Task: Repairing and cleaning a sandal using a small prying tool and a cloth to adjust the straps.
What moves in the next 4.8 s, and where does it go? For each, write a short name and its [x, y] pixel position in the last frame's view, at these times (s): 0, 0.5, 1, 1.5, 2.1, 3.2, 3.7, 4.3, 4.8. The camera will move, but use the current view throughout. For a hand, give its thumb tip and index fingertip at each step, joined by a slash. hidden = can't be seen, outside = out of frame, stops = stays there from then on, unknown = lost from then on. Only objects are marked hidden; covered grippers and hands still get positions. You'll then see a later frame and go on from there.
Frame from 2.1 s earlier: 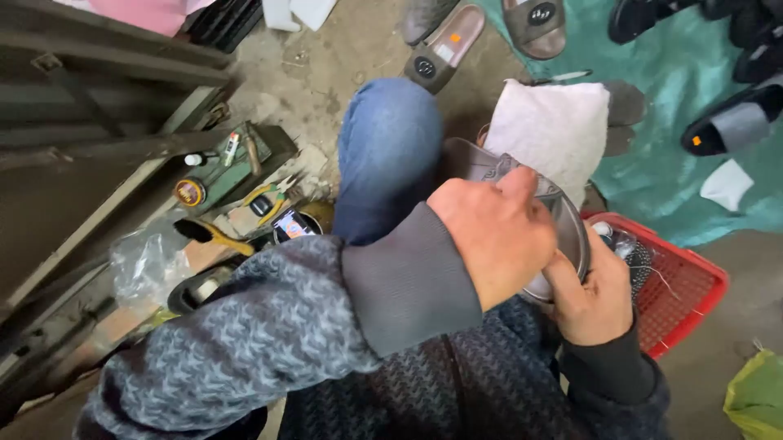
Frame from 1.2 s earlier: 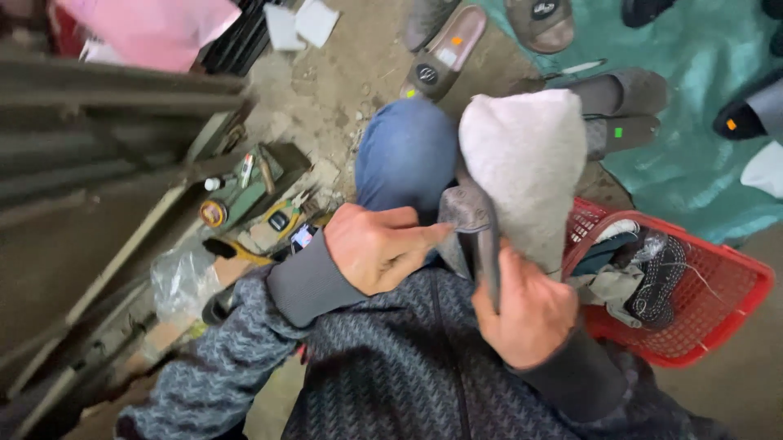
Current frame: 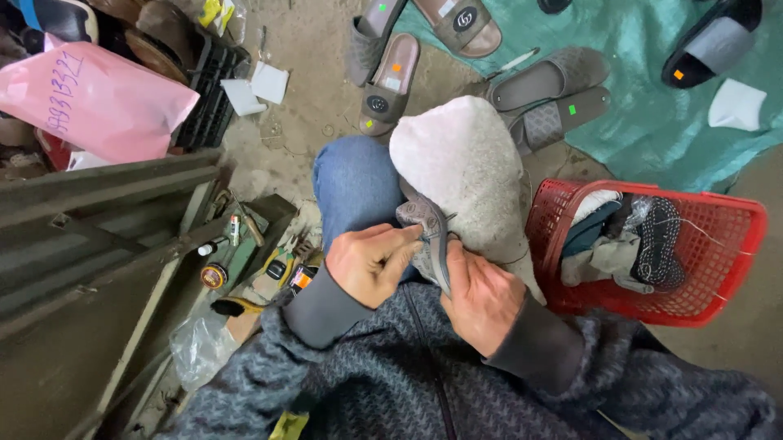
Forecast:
gray patterned slide sandal: [427, 232] [385, 249] [381, 252] [383, 252] [389, 249] [390, 254] stops
small metal stitching awl: [416, 242] [359, 254] [339, 266] [347, 265] [368, 257] [342, 268] [350, 283] [293, 340] [319, 303]
thin dark thread: hidden [460, 227] [415, 243] [363, 271] [412, 247] [395, 241] [412, 238] [404, 245] [420, 246]
left hand: [415, 244]/[425, 234] [359, 265]/[357, 254] [348, 270]/[349, 267] [355, 263]/[357, 259] [373, 260]/[369, 258] [378, 277]/[321, 290] [371, 296]/[341, 305] [287, 356]/[301, 344] [331, 313]/[321, 312]
right hand: [446, 283]/[452, 242] [539, 190]/[520, 193] [436, 251]/[424, 217] [423, 298]/[408, 306] [427, 252]/[409, 233] [419, 239]/[405, 230] [431, 238]/[421, 236] [453, 247]/[430, 234] [482, 255]/[471, 217]

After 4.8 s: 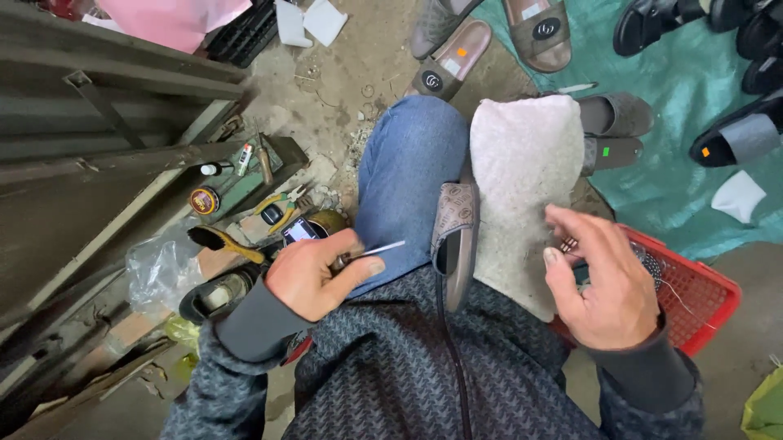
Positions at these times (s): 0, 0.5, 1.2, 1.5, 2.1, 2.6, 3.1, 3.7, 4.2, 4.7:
gray patterned slide sandal: [456, 230] [455, 225] [457, 230] [457, 230] [456, 226] [482, 213] [488, 217] [498, 210] [493, 205] [497, 200]
small metal stitching awl: [361, 254] [392, 251] [365, 246] [393, 255] [406, 277] [521, 311] [462, 198] [503, 221] [503, 225] [512, 238]
thin dark thread: [504, 226] [543, 232] [409, 246] [514, 289] [545, 218] stops
left hand: [375, 268]/[356, 265] [424, 262]/[427, 268] [395, 253]/[377, 270] [424, 265]/[415, 276] [439, 281]/[452, 279] [520, 316]/[541, 290] [450, 199]/[452, 187] [492, 221]/[483, 218] [486, 217]/[487, 214] [488, 229]/[490, 225]
right hand: [552, 253]/[550, 214] [441, 293]/[475, 212] [514, 249]/[497, 224] [574, 291]/[548, 277] [447, 288]/[448, 256] [525, 283]/[529, 267] [520, 283]/[529, 280] [519, 302]/[513, 282] [507, 293]/[502, 266] [524, 303]/[519, 278]

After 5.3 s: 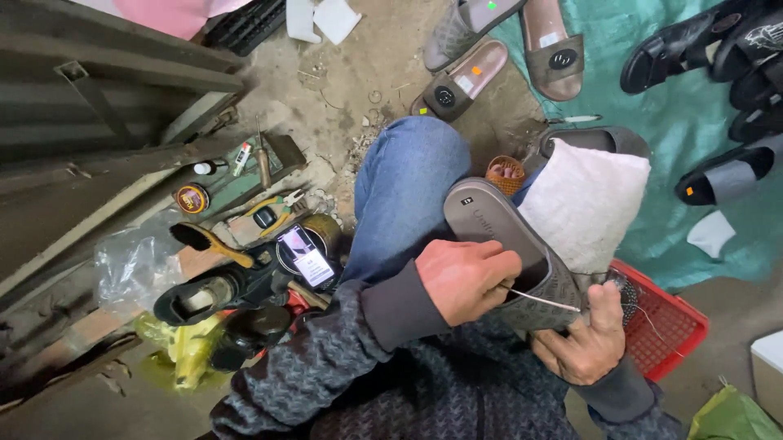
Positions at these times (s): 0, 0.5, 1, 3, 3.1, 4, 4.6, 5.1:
gray patterned slide sandal: [524, 263] [530, 255] [534, 259] [517, 270] [517, 270] [499, 257] [500, 258] [520, 267]
small metal stitching awl: [520, 293] [538, 295] [505, 269] [465, 322] [466, 322] [488, 333] [495, 334] [502, 328]
thin dark thread: [597, 288] [597, 288] hidden [562, 268] [576, 296] hidden hidden hidden
left hand: [504, 280]/[501, 279] [516, 291]/[528, 304] [523, 261]/[528, 251] [501, 311]/[506, 313] [500, 315]/[509, 309] [506, 315]/[513, 314] [500, 311]/[518, 316] [533, 316]/[537, 309]
right hand: [529, 344]/[529, 323] [533, 342]/[537, 309] [546, 339]/[578, 321] [700, 354]/[702, 375] [757, 377]/[730, 404] [573, 358]/[569, 284] [497, 342]/[530, 316] [522, 339]/[538, 315]

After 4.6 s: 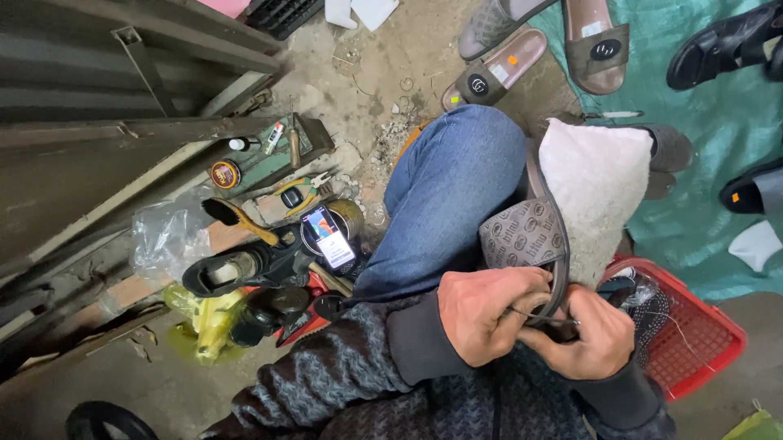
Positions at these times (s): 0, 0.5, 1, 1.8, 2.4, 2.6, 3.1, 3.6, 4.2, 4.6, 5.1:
gray patterned slide sandal: [529, 242] [550, 250] [602, 272] [581, 263] [607, 270] [610, 276] [618, 284] [638, 279] [540, 245] [538, 235] [551, 236]
small metal stitching awl: [520, 313] [528, 307] [579, 221] hidden hidden hidden hidden hidden hidden hidden hidden
left hand: [528, 290]/[546, 298] [563, 295]/[567, 290] [595, 233]/[583, 228] [546, 305]/[579, 280] [567, 264]/[572, 260] [584, 260]/[586, 254] [606, 248]/[580, 260] [600, 272]/[581, 281] [505, 262]/[529, 251] [499, 253]/[529, 236] [516, 249]/[546, 237]
right hand: [518, 331]/[555, 309] [545, 328]/[563, 306] [615, 317]/[579, 349] [595, 330]/[568, 330] [615, 323]/[575, 341] [614, 319]/[572, 334] [618, 315]/[578, 294] [628, 290]/[598, 288] [541, 289]/[558, 256] [522, 294]/[551, 258] [540, 284]/[557, 253]

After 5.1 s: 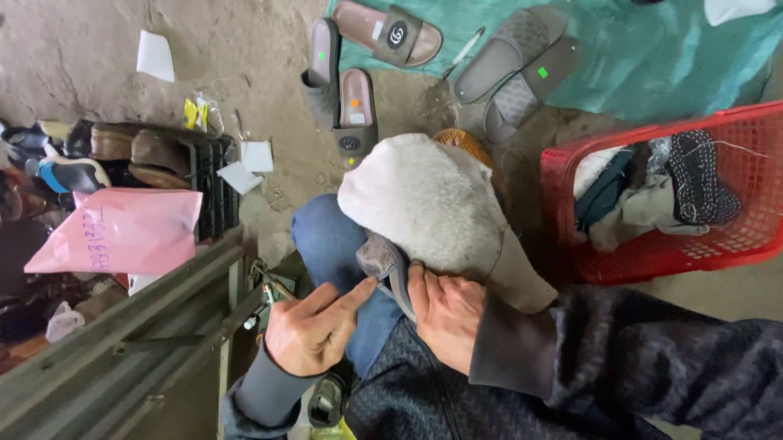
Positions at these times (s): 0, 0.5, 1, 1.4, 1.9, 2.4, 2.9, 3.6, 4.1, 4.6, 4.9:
gray patterned slide sandal: [387, 266] [393, 273] [401, 267] [405, 268] [404, 269] [401, 272] [403, 270] [397, 270] [370, 286] [367, 285] [385, 275]
left hand: [350, 312]/[366, 283] [344, 310]/[367, 292] [353, 305]/[371, 284] [357, 302]/[375, 279] [354, 305]/[374, 281] [360, 307]/[378, 281] [354, 303]/[374, 282] [352, 301]/[375, 288] [333, 319]/[346, 296] [335, 326]/[348, 304] [354, 312]/[369, 287]
right hand: [421, 301]/[413, 266] [425, 311]/[417, 265] [425, 308]/[418, 265] [424, 306]/[419, 266] [426, 306]/[421, 267] [424, 307]/[420, 266] [426, 306]/[419, 264] [422, 308]/[415, 265] [401, 328]/[393, 281] [394, 324]/[392, 285] [415, 305]/[409, 274]

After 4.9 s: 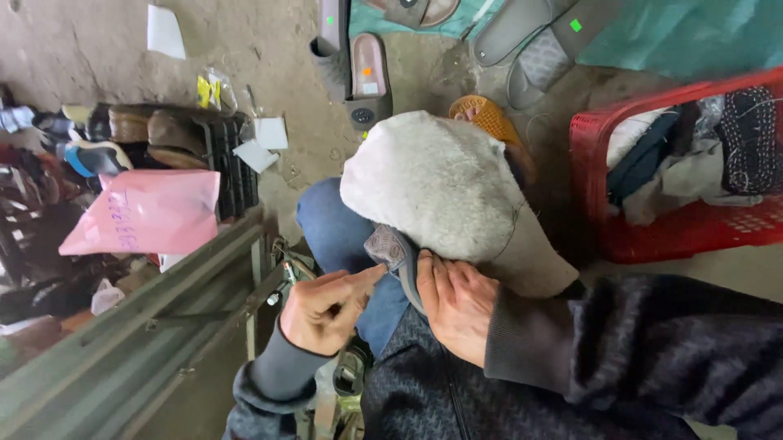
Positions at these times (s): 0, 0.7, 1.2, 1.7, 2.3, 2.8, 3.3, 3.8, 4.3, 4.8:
gray patterned slide sandal: [395, 258] [397, 275] [381, 285] [376, 278] [374, 269] [374, 281] [380, 285] [380, 285] [375, 285] [368, 289]
small metal stitching awl: hidden [366, 285] [360, 290] [366, 282] [361, 271] [337, 299] [326, 334] [327, 327] [338, 311] [306, 322]
thin dark thread: hidden hidden hidden hidden [405, 240] [377, 265] [390, 264] [405, 262] [422, 260] [424, 261]
left hand: [364, 295]/[379, 270] [366, 302]/[368, 276] [356, 309]/[362, 284] [363, 295]/[360, 292] [368, 280]/[354, 276] [371, 299]/[325, 326] [345, 338]/[320, 368] [343, 325]/[329, 342] [349, 312]/[353, 313] [325, 327]/[313, 341]
right hand: [428, 288]/[421, 256] [410, 336]/[414, 263] [404, 249]/[404, 236] [413, 271]/[399, 265] [423, 239]/[402, 231] [394, 260]/[377, 255] [432, 294]/[420, 307] [369, 307]/[353, 285] [372, 339]/[344, 287] [349, 335]/[332, 283]

